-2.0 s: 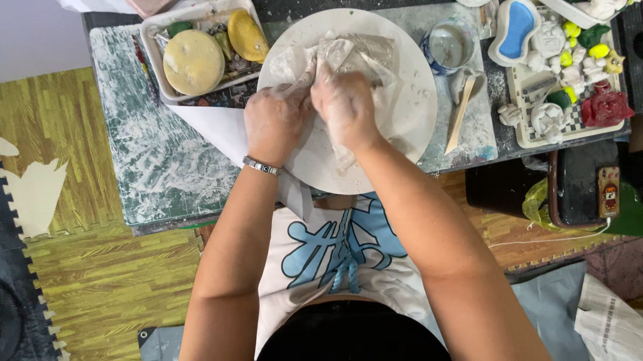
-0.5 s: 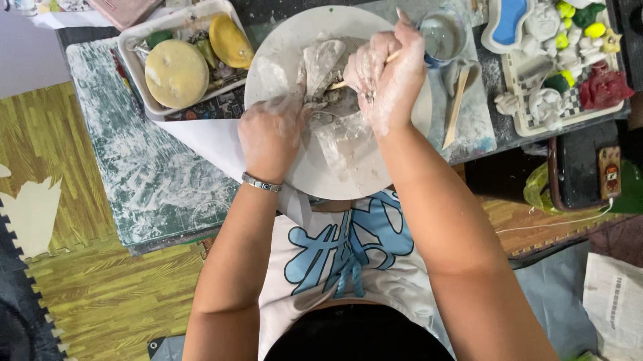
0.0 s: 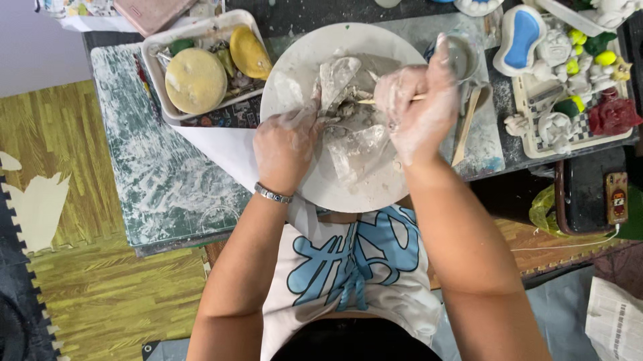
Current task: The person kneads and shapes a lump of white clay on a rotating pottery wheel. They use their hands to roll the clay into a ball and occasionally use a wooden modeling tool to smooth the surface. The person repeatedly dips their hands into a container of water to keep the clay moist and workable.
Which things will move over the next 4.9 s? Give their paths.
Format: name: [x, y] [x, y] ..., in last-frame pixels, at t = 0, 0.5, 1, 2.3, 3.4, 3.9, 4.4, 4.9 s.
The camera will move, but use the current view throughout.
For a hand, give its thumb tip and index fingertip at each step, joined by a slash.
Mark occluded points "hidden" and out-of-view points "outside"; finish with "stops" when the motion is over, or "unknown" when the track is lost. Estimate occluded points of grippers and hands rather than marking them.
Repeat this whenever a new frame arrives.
wooden modeling knife: [387, 99] [385, 94] hidden [375, 86] [496, 80] [428, 88] [418, 91] [423, 101]
hand-sized lump of white clay: hidden hidden hidden [340, 120] [294, 155] [323, 166] [317, 170] [319, 179]
left hand: [317, 124]/[315, 101] [319, 125]/[317, 101] [320, 127]/[317, 107] [325, 129]/[317, 104] [288, 136]/[298, 157] [305, 147]/[329, 148] [320, 151]/[301, 114] [301, 150]/[317, 141]
right hand: [459, 59]/[416, 110] [453, 59]/[413, 90] [395, 61]/[371, 96] [420, 9]/[401, 63] [579, 54]/[508, 92] [440, 43]/[434, 37] [436, 65]/[439, 48] [436, 133]/[430, 114]

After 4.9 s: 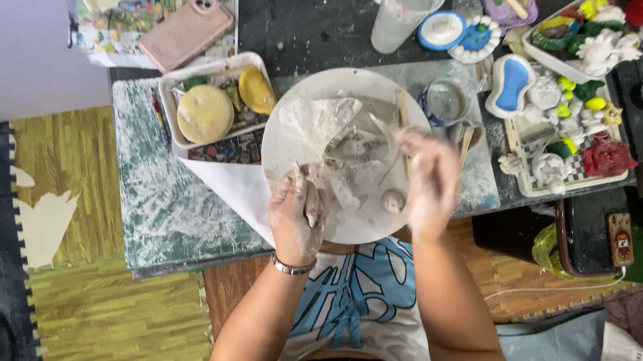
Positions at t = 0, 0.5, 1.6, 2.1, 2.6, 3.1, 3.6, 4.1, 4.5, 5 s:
hand-sized lump of white clay: [312, 203] [331, 188] [298, 179] hidden hidden hidden hidden hidden hidden hidden
left hand: [297, 175]/[312, 168] [264, 171]/[334, 139] [292, 179]/[282, 154] [300, 178]/[291, 155] [301, 175]/[294, 156] [296, 176]/[301, 146] [300, 177]/[288, 140] [296, 171]/[286, 134] [296, 173]/[288, 134] [298, 166]/[290, 132]
right hand: [418, 162]/[413, 145] [335, 196]/[327, 164] [415, 12]/[414, 1] [421, 7]/outside outside outside outside outside outside [360, 68]/[366, 93]

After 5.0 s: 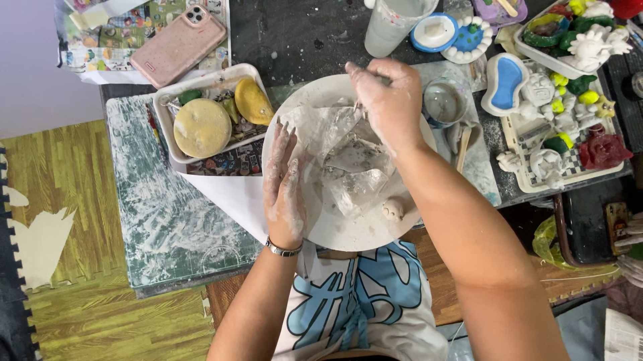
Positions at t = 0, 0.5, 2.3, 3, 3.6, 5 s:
hand-sized lump of white clay: hidden hidden hidden [328, 223] [358, 234] [388, 239]
left hand: [296, 168]/[286, 134] [300, 175]/[294, 144] [294, 175]/[300, 152] [305, 207]/[342, 174] [356, 238]/[342, 186] [396, 260]/[364, 187]
right hand: [352, 68]/[359, 92] outside outside [313, 238]/[319, 185] [391, 232]/[352, 183] [412, 199]/[371, 160]

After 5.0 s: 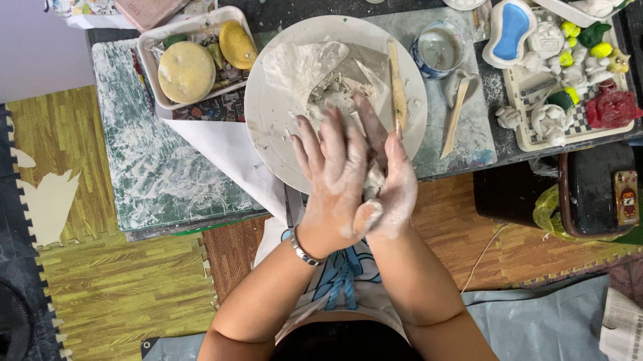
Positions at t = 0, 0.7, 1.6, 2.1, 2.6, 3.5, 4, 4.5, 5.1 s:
hand-sized lump of white clay: [373, 180] [366, 182] [336, 179] [319, 204] [327, 207] [425, 219] [405, 184] [363, 150] [353, 153]
left hand: [378, 200]/[352, 126] [374, 206]/[344, 136] [336, 228]/[300, 139] [237, 166]/[293, 104] [255, 208]/[265, 119] [325, 212]/[332, 163] [311, 184]/[328, 149] [283, 159]/[313, 137] [356, 169]/[337, 144]
right hand: [400, 140]/[361, 101] [387, 159]/[359, 127] [317, 183]/[312, 157] [290, 237]/[299, 177] [303, 223]/[313, 179] [441, 181]/[435, 214] [415, 146]/[419, 170] [367, 123]/[368, 146] [382, 114]/[356, 86]

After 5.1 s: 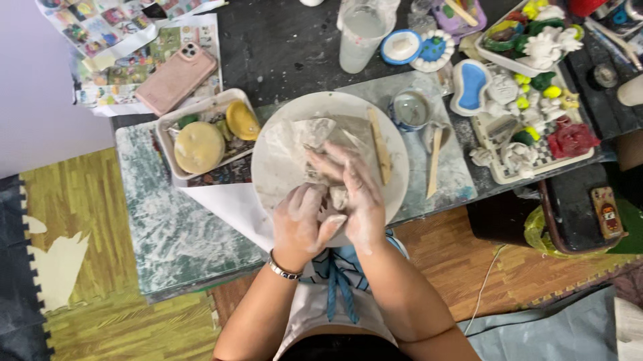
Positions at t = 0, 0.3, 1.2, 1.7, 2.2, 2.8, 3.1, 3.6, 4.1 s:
hand-sized lump of white clay: [337, 198] [339, 203] [343, 192] [375, 191] [369, 195] [359, 183] [350, 189] [330, 201] [309, 212]
left hand: [340, 211]/[323, 191] [342, 202]/[333, 192] [323, 200]/[336, 189] [339, 224]/[336, 208] [329, 206]/[330, 187] [307, 191]/[311, 176] [304, 192]/[310, 173] [323, 189]/[315, 156] [288, 191]/[301, 181]
right hand: [355, 165]/[332, 143] [360, 188]/[326, 153] [324, 186]/[329, 174] [378, 161]/[388, 165] [377, 160]/[374, 172] [359, 162]/[365, 172] [352, 166]/[350, 168] [327, 251]/[340, 173] [345, 232]/[366, 167]

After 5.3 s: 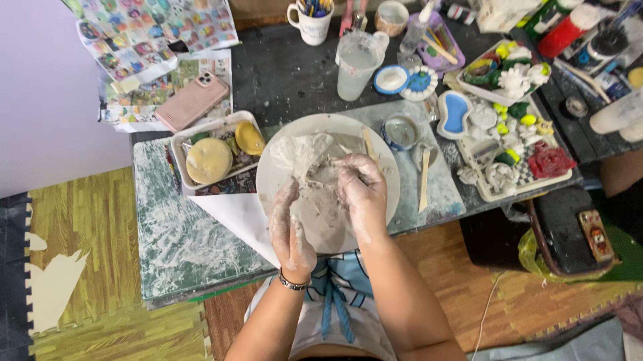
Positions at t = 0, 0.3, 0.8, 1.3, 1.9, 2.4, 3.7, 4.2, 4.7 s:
hand-sized lump of white clay: [348, 188] [334, 189] [318, 207] [307, 206] [333, 188] [331, 200] [327, 212] [328, 213] [337, 212]
left hand: [297, 221]/[291, 192] [300, 192]/[313, 174] [301, 200]/[306, 188] [306, 211]/[291, 174] [335, 232]/[319, 179] [342, 240]/[317, 180] [314, 183]/[336, 175] [306, 183]/[334, 202] [331, 190]/[333, 204]
right hand: [345, 170]/[344, 162] [341, 177]/[346, 145] [336, 206]/[353, 169] [347, 183]/[337, 161] [324, 193]/[320, 172] [331, 191]/[323, 175] [325, 202]/[325, 162] [334, 202]/[348, 198] [340, 198]/[342, 206]

